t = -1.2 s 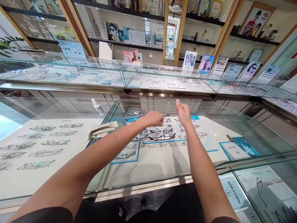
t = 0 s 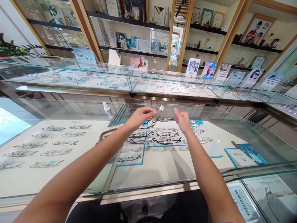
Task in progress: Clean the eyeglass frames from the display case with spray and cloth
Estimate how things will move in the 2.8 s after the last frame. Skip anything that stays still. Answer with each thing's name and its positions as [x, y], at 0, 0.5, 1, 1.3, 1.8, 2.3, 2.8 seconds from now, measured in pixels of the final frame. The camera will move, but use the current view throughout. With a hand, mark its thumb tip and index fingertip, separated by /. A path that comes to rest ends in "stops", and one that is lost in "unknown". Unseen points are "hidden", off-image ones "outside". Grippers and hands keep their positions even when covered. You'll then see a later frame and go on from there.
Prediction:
thin metal eyeglass frame: [161, 110] [138, 115] [140, 116] [141, 115] [141, 116] [137, 115] [134, 111]
left hand: [158, 113]/[156, 115] [135, 120]/[137, 120] [136, 122]/[137, 122] [136, 122]/[137, 123] [137, 123]/[139, 124] [135, 120]/[136, 122] [131, 118]/[132, 119]
right hand: [174, 108]/[181, 120] [138, 123]/[141, 125] [147, 124]/[148, 126] [160, 115]/[159, 113] [145, 126]/[141, 120] [148, 123]/[148, 122] [148, 125]/[149, 126]

